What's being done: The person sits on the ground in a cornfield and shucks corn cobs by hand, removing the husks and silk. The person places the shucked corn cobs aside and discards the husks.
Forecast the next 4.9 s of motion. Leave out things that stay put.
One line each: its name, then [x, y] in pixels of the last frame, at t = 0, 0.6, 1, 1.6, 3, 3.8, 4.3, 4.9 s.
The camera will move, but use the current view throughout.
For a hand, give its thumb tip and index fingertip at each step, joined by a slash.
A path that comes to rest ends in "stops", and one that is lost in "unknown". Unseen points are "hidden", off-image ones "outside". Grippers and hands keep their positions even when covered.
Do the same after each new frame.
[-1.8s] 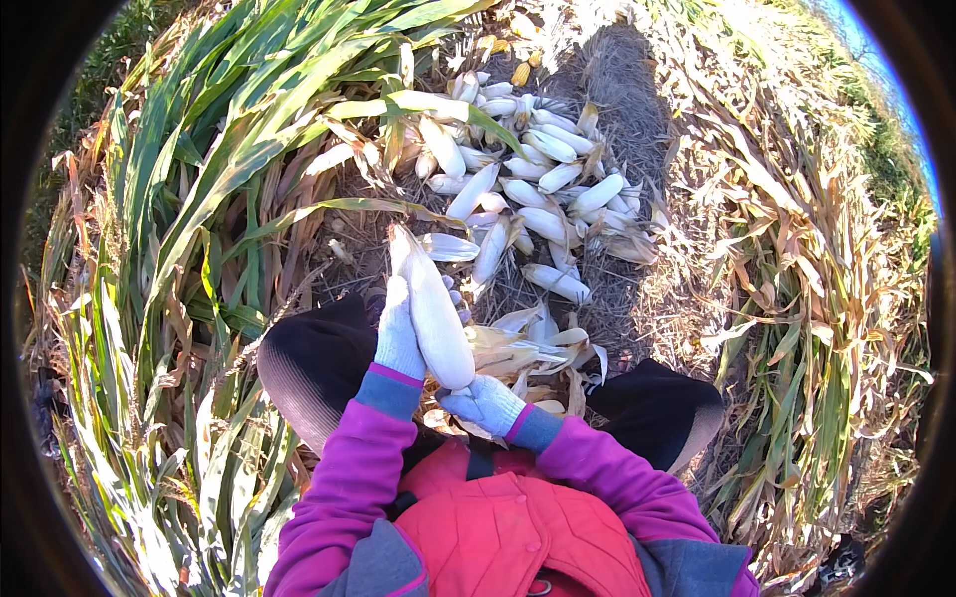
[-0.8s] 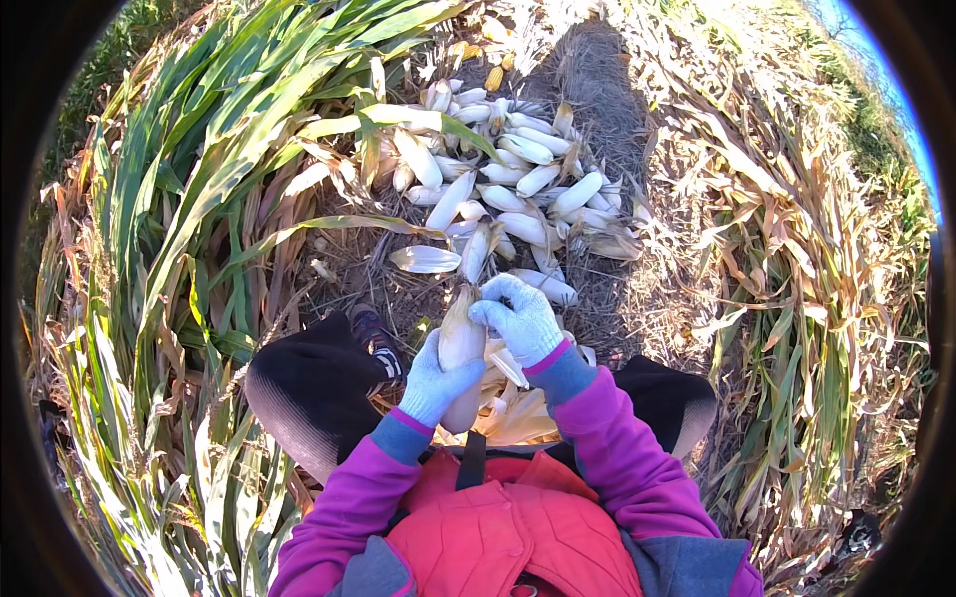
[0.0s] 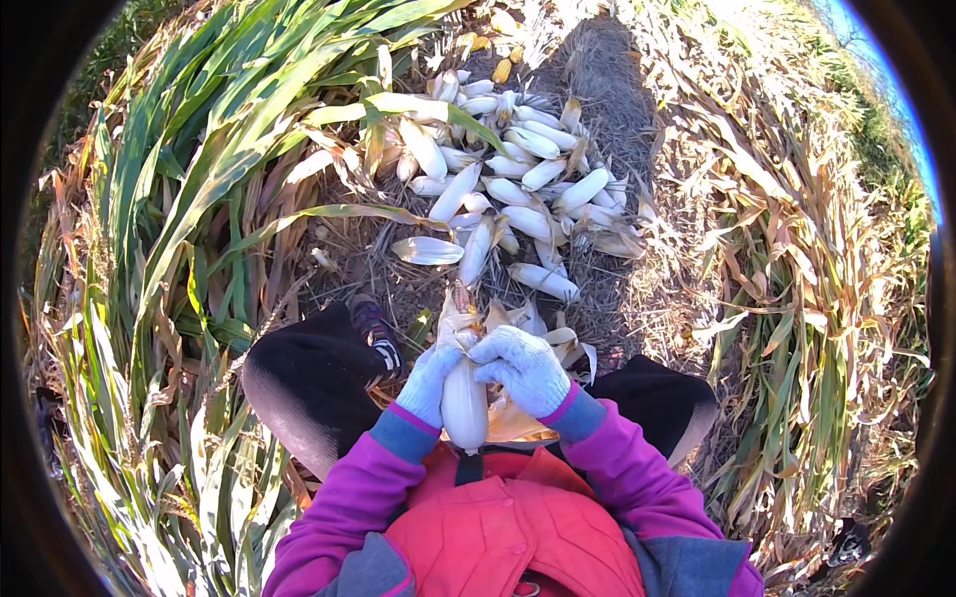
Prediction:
corn cob: [463, 381] [473, 396] [467, 382] [427, 330] [483, 310] [517, 295] [569, 269] [474, 381]
bunch of pale corn husks: hidden hidden hidden hidden hidden hidden [481, 317] [465, 287]
left hand: [460, 343]/[479, 335] [441, 339]/[494, 356] [437, 330]/[465, 328] [356, 259]/[378, 268] [435, 280]/[445, 273] [490, 335]/[503, 354] [489, 341]/[498, 353] [481, 325]/[481, 310]
right hand: [484, 366]/[483, 348] [494, 316]/[490, 311] [486, 330]/[477, 328] [510, 396]/[503, 394] [475, 372]/[481, 321] [525, 311]/[513, 292] [537, 293]/[569, 261] [492, 349]/[499, 310]

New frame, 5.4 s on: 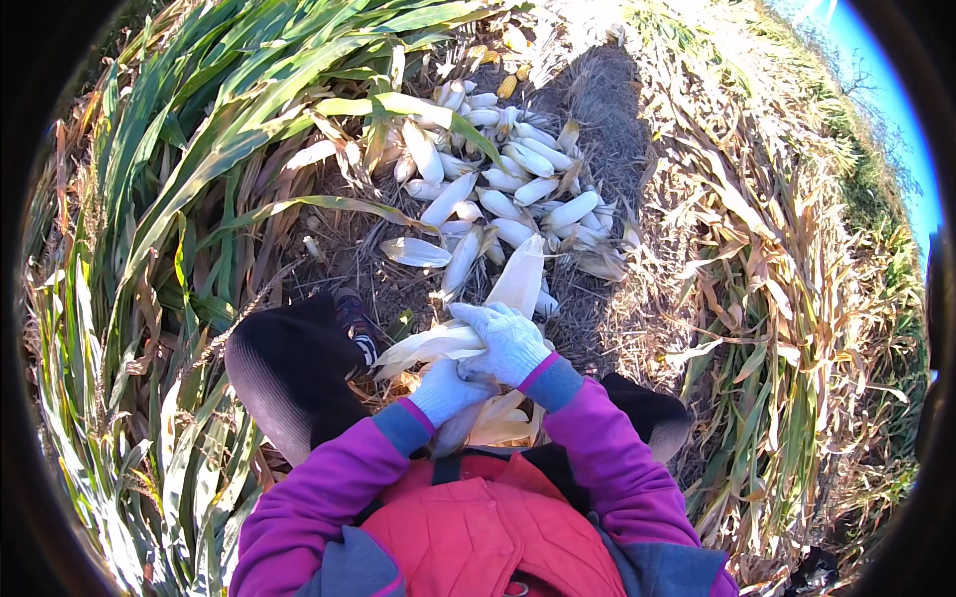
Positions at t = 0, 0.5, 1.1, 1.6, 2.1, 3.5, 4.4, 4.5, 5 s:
corn cob: [460, 415] [456, 402] [453, 397] [447, 402] [421, 368] [434, 391] [455, 394] [455, 394] [424, 343]
bunch of pale corn husks: [490, 316] [510, 288] [501, 290] [505, 288] [486, 303] hidden hidden hidden hidden
thin inner corn husk: hidden hidden hidden hidden hidden [460, 331] [513, 277] [519, 283] [474, 336]
left hand: [495, 393]/[482, 360] [489, 378]/[489, 354] [482, 389]/[476, 351] [484, 383]/[472, 353] [416, 328]/[424, 326] [418, 312]/[464, 332] [470, 360]/[481, 355] [464, 362]/[481, 356] [389, 286]/[418, 292]
right hand: [467, 357]/[458, 310] [519, 280]/[503, 286] [500, 340]/[489, 318] [491, 292]/[479, 303] [482, 331]/[498, 316] [497, 283]/[487, 306] [506, 277]/[486, 285] [517, 278]/[498, 287] [500, 359]/[507, 346]

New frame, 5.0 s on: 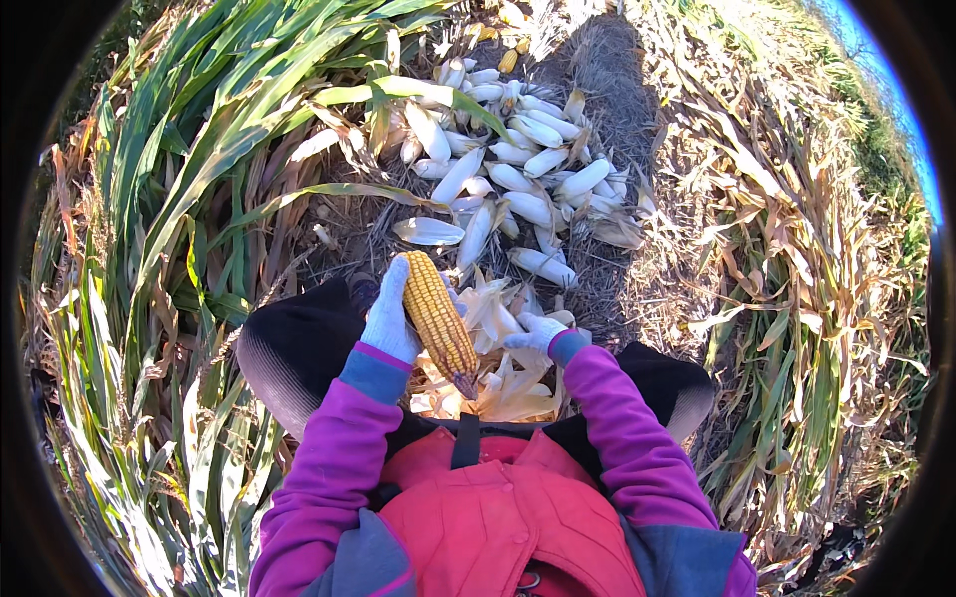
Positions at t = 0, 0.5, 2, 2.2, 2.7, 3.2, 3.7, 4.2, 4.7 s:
corn cob: [439, 319] [459, 316] [459, 273] [470, 335] hidden hidden hidden hidden hidden
corn cob: [475, 236] [475, 236] [475, 236] [475, 236] [475, 236] [472, 271] [468, 259] [520, 297] [512, 310]
left hand: [400, 263]/[431, 268] [438, 268]/[464, 254] [451, 175]/[459, 177] [417, 151]/[428, 150] [439, 172]/[452, 183] [445, 198]/[451, 211] [477, 263]/[463, 239] [523, 337]/[498, 297] [510, 329]/[478, 294]
right hand: [520, 333]/[527, 319] [485, 349]/[439, 343] [452, 287]/[456, 262] [454, 327]/[458, 332] [472, 160]/[476, 148] [483, 256]/[480, 256] [488, 240]/[476, 224] [543, 246]/[538, 235] [532, 260]/[521, 246]

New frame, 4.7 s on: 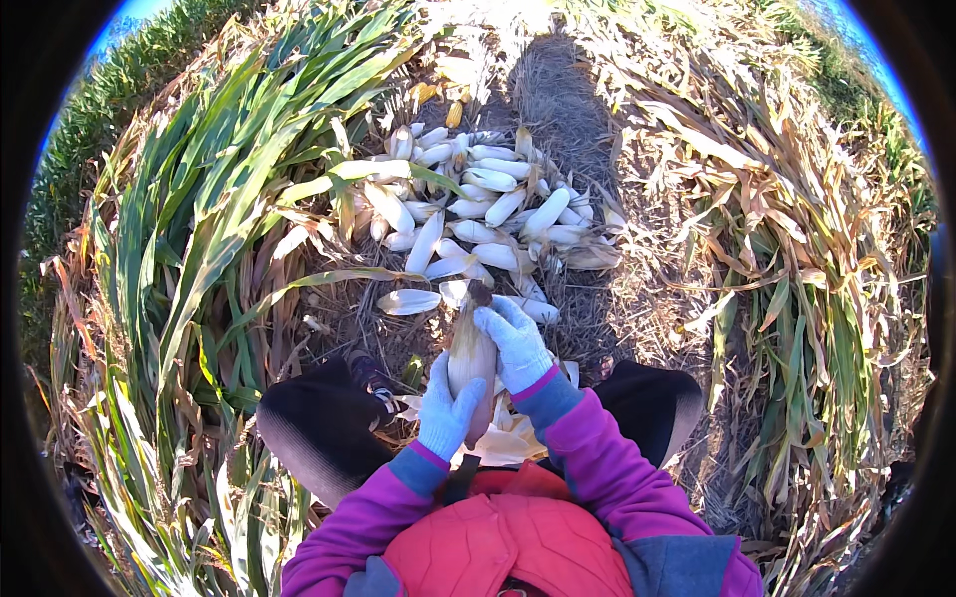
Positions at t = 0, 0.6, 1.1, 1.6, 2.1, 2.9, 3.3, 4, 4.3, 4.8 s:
corn cob: [472, 366] [467, 416] [475, 405] [479, 409] [473, 411] [409, 368] [393, 350] [447, 350] stops
left hand: [478, 382]/[448, 355] [454, 376]/[450, 366] [429, 372]/[439, 379] [490, 422]/[467, 385] [474, 398]/[458, 377] [376, 327]/[379, 329] [345, 311]/[349, 314] [391, 331]/[400, 322] [397, 336]/[403, 328] [399, 346]/[405, 334]
right hand: [478, 318]/[470, 306] [463, 365]/[463, 354] [485, 349]/[487, 346] [475, 353]/[470, 354] [452, 362]/[455, 352] [482, 360]/[489, 373] [446, 393]/[457, 344] [487, 378]/[498, 341] [497, 375]/[503, 335] [496, 378]/[501, 338]

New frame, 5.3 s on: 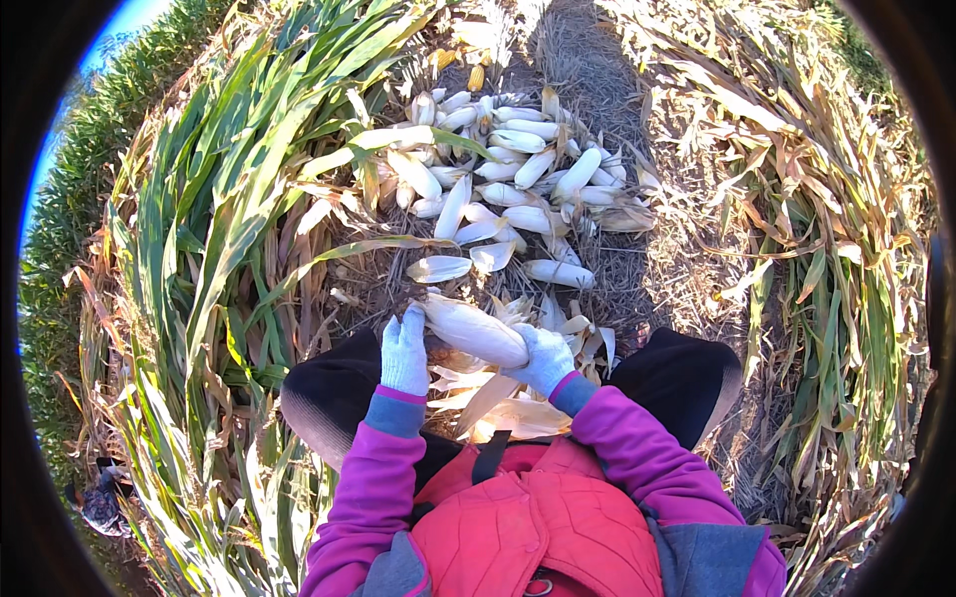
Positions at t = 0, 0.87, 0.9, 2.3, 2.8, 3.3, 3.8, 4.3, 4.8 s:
corn cob: [474, 331] [520, 287] [520, 290] [454, 313] [534, 383] [451, 373] [440, 367] [474, 400] [465, 396]
bunch of long corn husks: hidden hidden hidden hidden hidden [515, 281] [501, 334] hidden hidden
left hand: [414, 304]/[430, 308] [505, 360]/[500, 354] [509, 361]/[503, 355] [443, 298]/[445, 291] [538, 397]/[531, 342] [457, 345]/[463, 340] [419, 343]/[456, 345] [472, 378]/[481, 358] [450, 373]/[466, 359]
right hand: [504, 371]/[511, 329] [552, 316]/[501, 320] [551, 315]/[499, 320] [476, 383]/[474, 352] [477, 394]/[467, 379] [570, 255]/[574, 243] [500, 386]/[496, 366] [481, 345]/[485, 349] [489, 338]/[489, 348]

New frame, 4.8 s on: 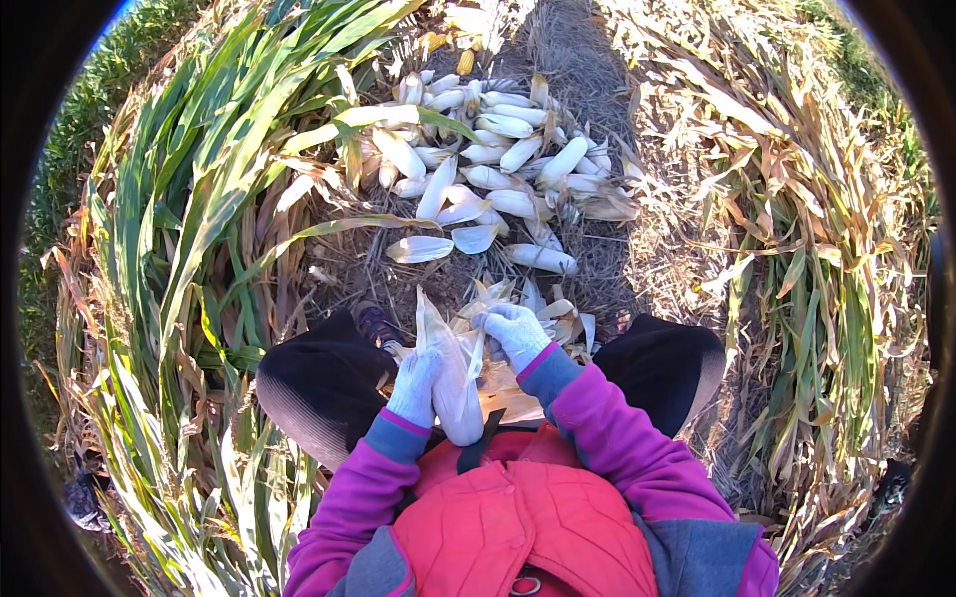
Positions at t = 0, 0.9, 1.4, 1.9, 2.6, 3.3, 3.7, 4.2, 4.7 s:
corn cob: [451, 376] [411, 333] [456, 316] [460, 320] [467, 333] [542, 283] [538, 280] [490, 327] [492, 334]
corn husk with brown silk: hidden hidden hidden hidden hidden [484, 349] [463, 337] hidden hidden
left hand: [437, 352]/[452, 338] [363, 294]/[395, 284] [419, 307]/[431, 303] [415, 307]/[424, 308] [425, 304]/[432, 294] [446, 354]/[453, 366] [389, 326]/[386, 322] [508, 359]/[478, 325] [506, 365]/[478, 326]
right hand: [477, 316]/[477, 327] [468, 353]/[466, 315] [475, 352]/[474, 293] [482, 349]/[479, 297] [491, 315]/[452, 320] [563, 252]/[544, 258] [535, 269]/[541, 254] [498, 278]/[483, 270] [509, 275]/[496, 296]

